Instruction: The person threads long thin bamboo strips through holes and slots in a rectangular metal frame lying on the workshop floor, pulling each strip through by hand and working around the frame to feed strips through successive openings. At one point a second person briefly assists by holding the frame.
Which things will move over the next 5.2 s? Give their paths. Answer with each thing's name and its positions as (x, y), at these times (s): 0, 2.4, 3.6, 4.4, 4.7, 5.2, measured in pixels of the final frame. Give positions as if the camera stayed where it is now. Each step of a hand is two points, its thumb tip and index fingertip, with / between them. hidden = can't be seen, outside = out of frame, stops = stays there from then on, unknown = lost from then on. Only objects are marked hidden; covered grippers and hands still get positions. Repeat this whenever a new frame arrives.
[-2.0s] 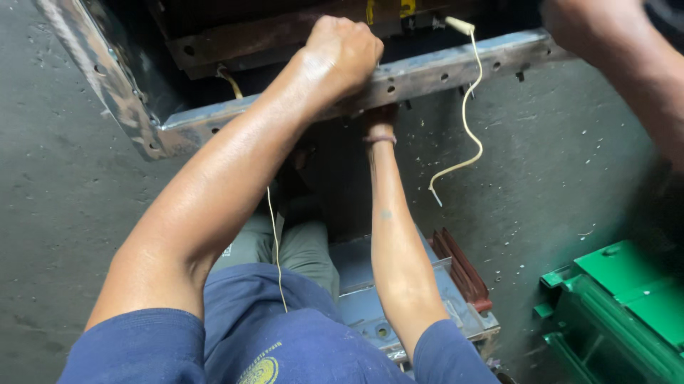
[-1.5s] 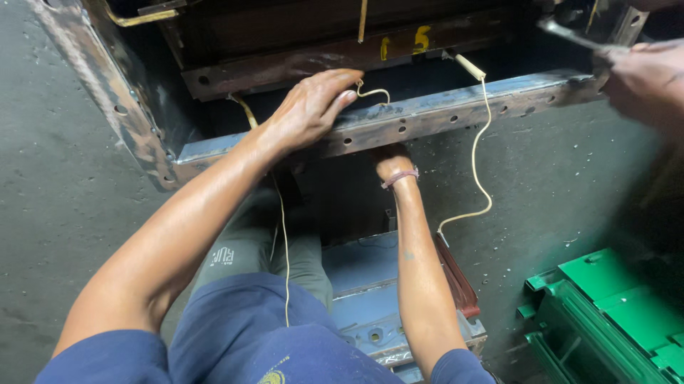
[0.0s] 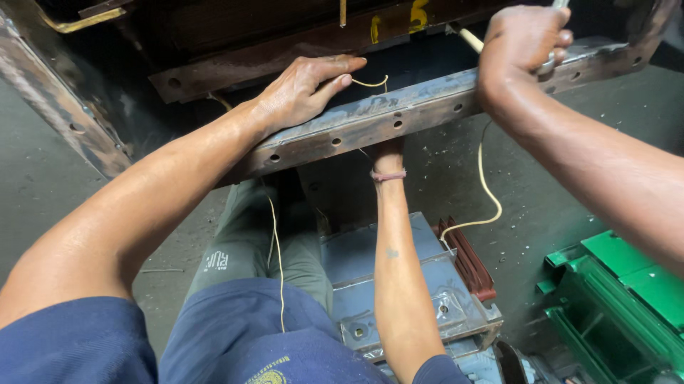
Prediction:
thin tan strip (paper-wrapped wire): (374, 84) (334, 109) (336, 120) (357, 177) (372, 191) (376, 208)
tan gasket ring: hidden (268, 172) (245, 201) hidden hidden (372, 105)
left hand: (349, 80)/(362, 56) (310, 37)/(309, 16) (312, 37)/(310, 15) (325, 48)/(324, 25) (297, 32)/(327, 23) (355, 223)/(354, 213)
right hand: (369, 126)/(376, 117) (332, 110)/(325, 116) (315, 141)/(314, 146) (368, 203)/(366, 213) (364, 215)/(368, 220) (372, 240)/(366, 252)

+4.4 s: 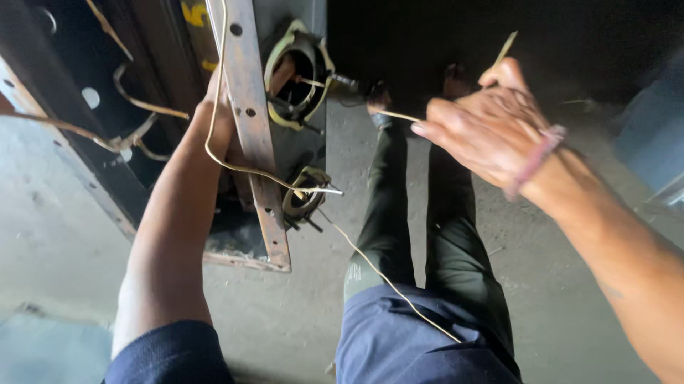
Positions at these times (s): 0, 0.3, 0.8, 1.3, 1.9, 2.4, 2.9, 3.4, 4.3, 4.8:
thin tan strip (paper-wrapped wire): (398, 115) (398, 124) (435, 125) (412, 138) (421, 91) (457, 103) (415, 102) (469, 58) (457, 92) (454, 105)
tan gasket ring: hidden hidden outside outside outside (653, 120) (459, 131) (315, 109) hidden hidden
left hand: (278, 73)/(269, 58) (252, 101)/(253, 68) (422, 169)/(434, 149) (451, 172)/(475, 171) (541, 128)/(564, 141) (528, 102)/(550, 99) (438, 147)/(431, 125) (319, 99)/(313, 99) (290, 118)/(297, 125) (327, 99)/(323, 95)
right hand: (416, 134)/(442, 137) (439, 143)/(459, 138) (498, 150)/(526, 162) (538, 6)/outside (473, 34)/(476, 22) (613, 177)/(608, 150) (469, 128)/(479, 104) (456, 112)/(484, 89) (479, 122)/(493, 87) (502, 119)/(480, 102)

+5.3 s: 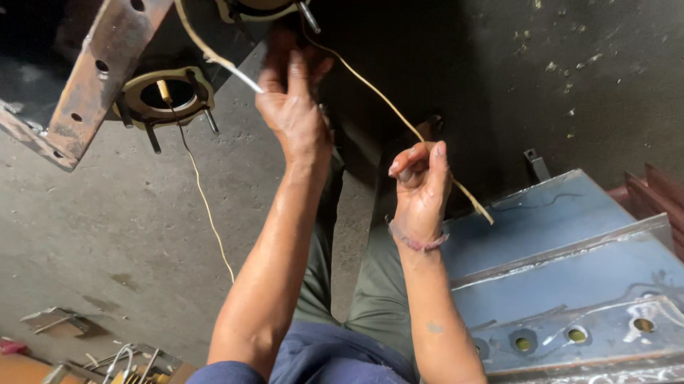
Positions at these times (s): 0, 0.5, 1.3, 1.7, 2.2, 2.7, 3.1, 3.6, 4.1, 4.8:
thin tan strip (paper-wrapped wire): (395, 111) (397, 107) (392, 91) (393, 104) (373, 115) (407, 148) (370, 84) (398, 98) (406, 97) (377, 125)
left hand: (296, 46)/(293, 23) (328, 32)/outside (339, 8)/outside (336, 82)/(340, 77) (213, 1)/outside (285, 16)/outside outside (353, 10)/(378, 11) outside outside
right hand: (447, 148)/(416, 157) (416, 176)/(404, 202) (410, 127)/(425, 158) (407, 128)/(433, 119) (373, 22)/(372, 8) (383, 61)/(388, 33) (373, 113)/(392, 125) (416, 153)/(434, 198) (426, 152)/(448, 181) (515, 123)/(537, 109)

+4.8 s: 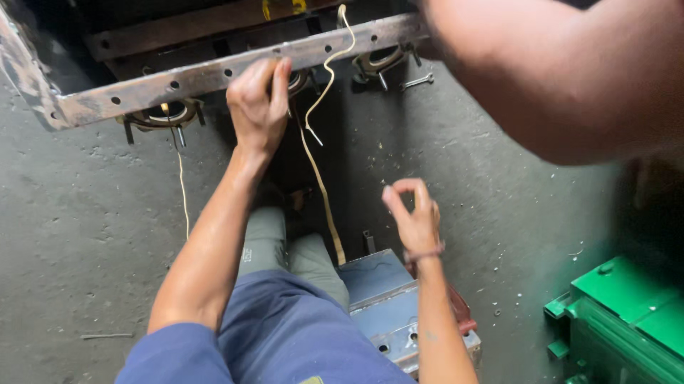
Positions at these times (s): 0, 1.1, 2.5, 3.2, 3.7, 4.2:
thin tan strip with silver tip: (329, 73) (386, 106) outside (371, 20) (370, 30) (377, 16)
left hand: (286, 67)/(285, 75) (380, 85)/(378, 82) (340, 3)/outside (356, 19)/(360, 23) (353, 5)/(356, 7) (355, 10)/(340, 18)
right hand: (382, 192)/(389, 190) (409, 149)/(423, 168) (404, 23)/(410, 27) (438, 20)/(440, 35) (366, 79)/(374, 77) (374, 93)/(372, 92)

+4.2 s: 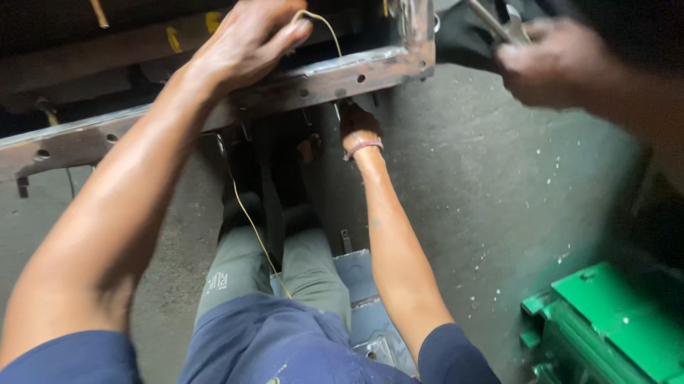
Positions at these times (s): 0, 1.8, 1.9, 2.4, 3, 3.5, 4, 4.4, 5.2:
thin tan strip with silver tip: (331, 34) hidden (294, 154) (315, 193) (348, 192) (319, 198) (285, 189) (257, 168) (281, 201)
right hand: (342, 108)/(342, 103) (312, 164)/(318, 159) (328, 135)/(339, 120) (340, 117)/(350, 112) (347, 127)/(352, 123) (343, 124)/(348, 120) (328, 129)/(338, 116) (316, 105)/(318, 109) (301, 133)/(298, 128)

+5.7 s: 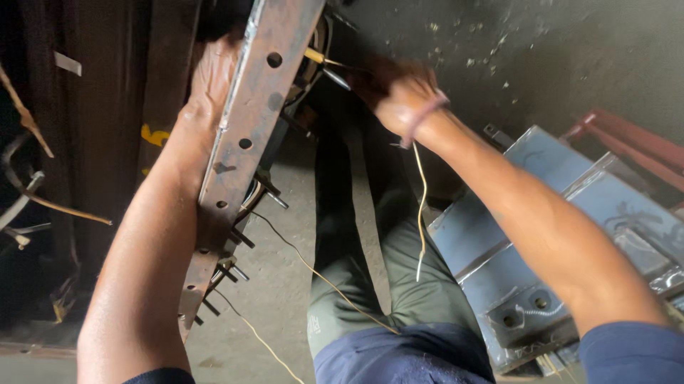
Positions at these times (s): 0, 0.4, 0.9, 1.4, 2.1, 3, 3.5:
thin tan strip with silver tip: (417, 155) (419, 130) (429, 129) (420, 123) (434, 117) (425, 91) (431, 58)
left hand: (260, 56)/(258, 44) (273, 59)/(278, 43) (276, 66)/(281, 30) (268, 198)/(285, 180) (338, 60)/(356, 53) (432, 104)/(479, 117) (443, 79)/(489, 90)
right hand: (359, 85)/(365, 84) (435, 162)/(461, 163) (485, 192)/(507, 197) (481, 177)/(500, 191) (505, 163)/(540, 176) (547, 174)/(572, 194) (566, 136)/(565, 173)

